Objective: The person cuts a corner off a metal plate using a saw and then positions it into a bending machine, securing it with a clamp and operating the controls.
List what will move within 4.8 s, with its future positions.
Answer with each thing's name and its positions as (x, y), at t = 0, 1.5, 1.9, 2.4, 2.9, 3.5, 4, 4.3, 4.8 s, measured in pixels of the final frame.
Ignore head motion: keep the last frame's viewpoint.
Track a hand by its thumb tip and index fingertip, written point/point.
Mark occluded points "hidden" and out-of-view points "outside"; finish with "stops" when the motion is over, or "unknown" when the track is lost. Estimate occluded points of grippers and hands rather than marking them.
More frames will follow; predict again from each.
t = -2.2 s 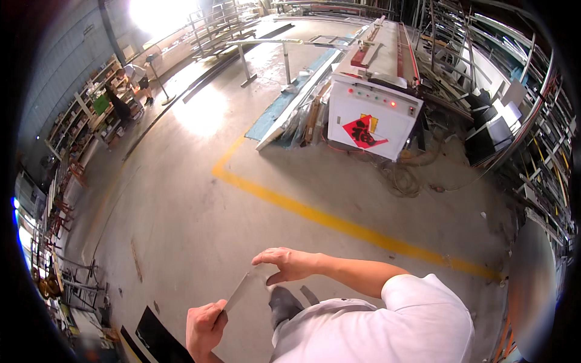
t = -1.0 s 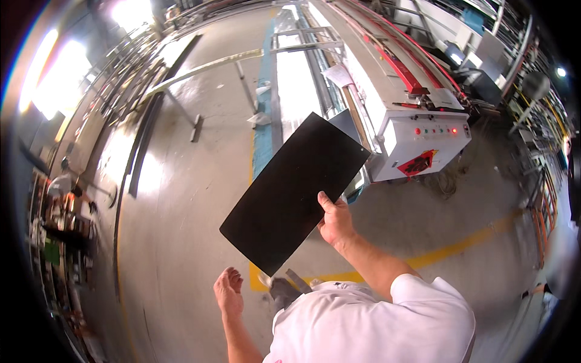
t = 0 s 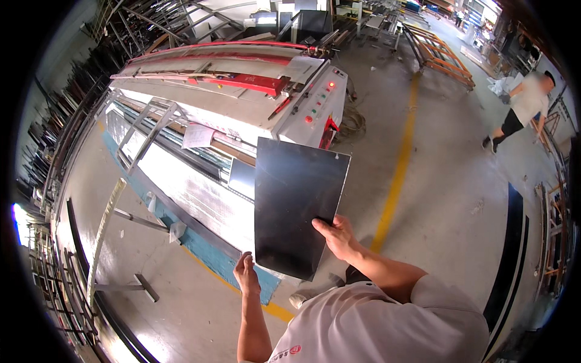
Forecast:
black rectangular plate: (296, 207) (335, 83) (336, 92) (344, 79) (338, 79) (340, 76) (341, 64) (341, 61) (341, 57)
black locking knob: hidden (307, 45) (307, 45) (302, 54) stops
left hand: (246, 258)/(250, 253) (302, 89)/(299, 87) (317, 88)/(304, 89) (340, 68)/(329, 69) (331, 70)/(319, 71) (334, 67)/(322, 69) (344, 64)/(339, 64) (346, 62)/(343, 64) (344, 59)/(344, 60)
right hand: (314, 221)/(318, 228) (369, 94)/(370, 100) (333, 49)/(334, 50) (297, 56)/(303, 59) (298, 57)/(302, 61) (299, 57)/(302, 60) (299, 54)/(304, 58) stops

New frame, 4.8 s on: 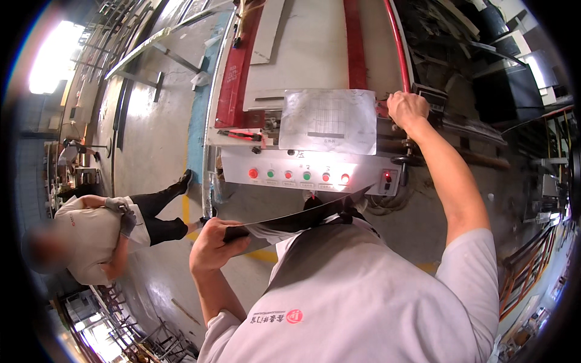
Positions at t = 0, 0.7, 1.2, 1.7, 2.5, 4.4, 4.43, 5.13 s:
black rectangular plate: (298, 221) (300, 223) (299, 223) (306, 216) (312, 192) (256, 247) (255, 251) (188, 285)
black handwheel with crank: (408, 162) (408, 162) (408, 162) (408, 162) hidden (419, 165) (417, 162) (421, 164)
left hand: (247, 240)/(241, 240) (240, 241)/(234, 232) (234, 237)/(223, 223) (255, 227)/(249, 226) (249, 186)/(243, 174) (216, 261)/(212, 263) (216, 266)/(213, 268) (175, 296)/(173, 296)
right hand: (391, 96)/(398, 105) (392, 98)/(394, 106) (387, 107)/(392, 106) (392, 112)/(391, 97) (394, 168)/(414, 157) (430, 174)/(423, 158) (429, 173)/(422, 158) (337, 227)/(336, 229)

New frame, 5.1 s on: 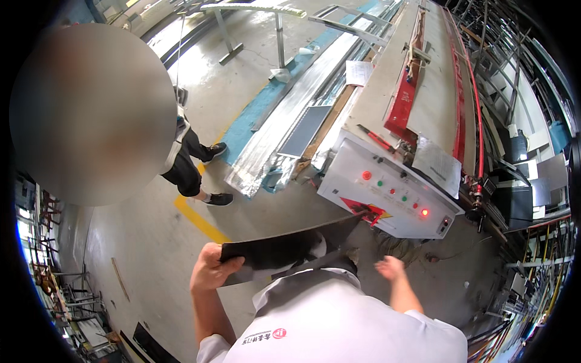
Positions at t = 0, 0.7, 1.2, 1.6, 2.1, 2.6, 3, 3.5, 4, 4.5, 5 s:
black rectangular plate: (289, 250) (225, 154) (280, 147) (354, 137) (434, 45) outside (330, 21) (345, 40) (363, 51) (366, 55) (383, 66)
long grey strip: (421, 77) (421, 77) (421, 77) (421, 77) (421, 77) (421, 77) (421, 77) (423, 67) (426, 64) (427, 62) (435, 74)
left hand: (243, 261)/(240, 261) (174, 160)/(180, 158) (219, 140)/(230, 141) (278, 130)/(284, 123) (370, 78)/(362, 78) (323, 17)/(313, 18) (309, 33)/(303, 35) (315, 37)/(310, 36) (337, 45)/(336, 45) (337, 48)/(338, 49) (355, 56)/(356, 57)
right hand: (386, 257)/(383, 259) (251, 180)/(247, 174) (284, 175)/(281, 172) (347, 167)/(344, 162) (420, 121)/(416, 117) (432, 138)/(431, 137) (419, 116)/(421, 114) (409, 108)/(413, 102) (411, 104)/(418, 103) (407, 105)/(416, 99) (430, 115)/(441, 113)

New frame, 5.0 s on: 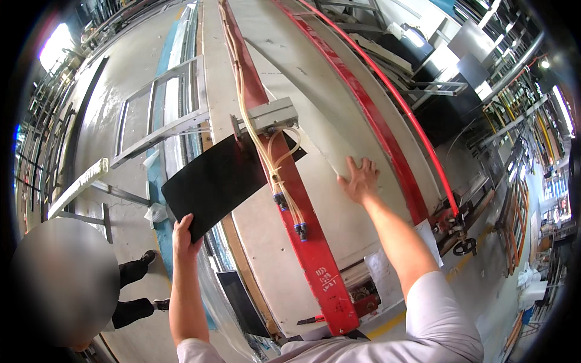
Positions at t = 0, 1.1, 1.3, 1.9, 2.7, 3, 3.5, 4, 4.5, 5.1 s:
black rectangular plate: (229, 177) (301, 151) (300, 125) (305, 129) (311, 124) (311, 126) (313, 118) stops
long grey strip: (304, 109) (334, 98) (320, 105) (306, 139) (275, 176) (272, 186) (284, 165) (296, 145) stops
black handwheel with crank: (464, 247) (464, 247) (464, 247) (464, 247) (464, 247) (464, 247) (464, 247) (464, 247) (464, 247) (452, 241)
left hand: (190, 216)/(192, 210) (245, 168)/(246, 170) (256, 144)/(258, 143) (257, 143)/(255, 143) (258, 141)/(258, 141) (256, 141)/(257, 144) (253, 141)/(253, 144) (240, 134)/(245, 139) (229, 203)/(230, 194) (351, 304)/(354, 297)
right hand: (342, 178)/(352, 158) (377, 145)/(373, 147) (360, 161)/(366, 150) (337, 190)/(346, 168) (312, 197)/(321, 190) (307, 206)/(315, 196) (321, 154)/(327, 135) (312, 152)/(322, 135) (347, 212)/(352, 197) (456, 246)/(456, 242)

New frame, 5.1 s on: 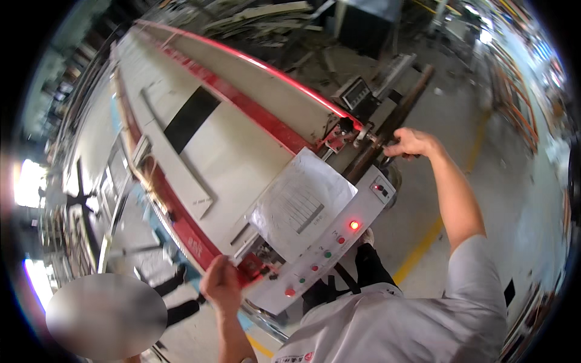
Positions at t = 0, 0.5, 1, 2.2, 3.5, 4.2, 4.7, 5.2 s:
left hand: (226, 267)/(226, 259) (336, 275)/(338, 266) (367, 186)/(367, 177) (393, 148)/(391, 152) (374, 162)/(374, 161) (380, 155)/(377, 161) (377, 159)/(378, 162) (368, 161)/(367, 158)
right hand: (387, 155)/(396, 147) (382, 165)/(391, 145) (379, 170)/(392, 150) (389, 157)/(388, 151) (388, 163)/(390, 149) (382, 168)/(383, 153) (380, 169)/(383, 151) (380, 174)/(390, 140)

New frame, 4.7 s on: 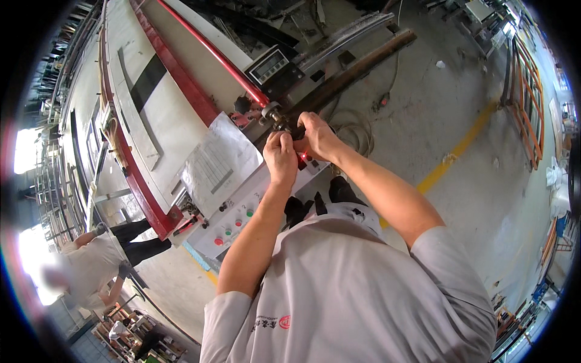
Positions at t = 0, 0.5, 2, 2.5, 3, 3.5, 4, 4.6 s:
left hand: (284, 135)/(290, 137) (269, 137)/(272, 133) (305, 139)/(304, 128) (297, 141)/(298, 133) stops
right hand: (293, 145)/(302, 125) (288, 151)/(307, 115) (305, 145)/(307, 126) (297, 148)/(302, 128) (294, 152)/(303, 129) (294, 151)/(302, 129) stops

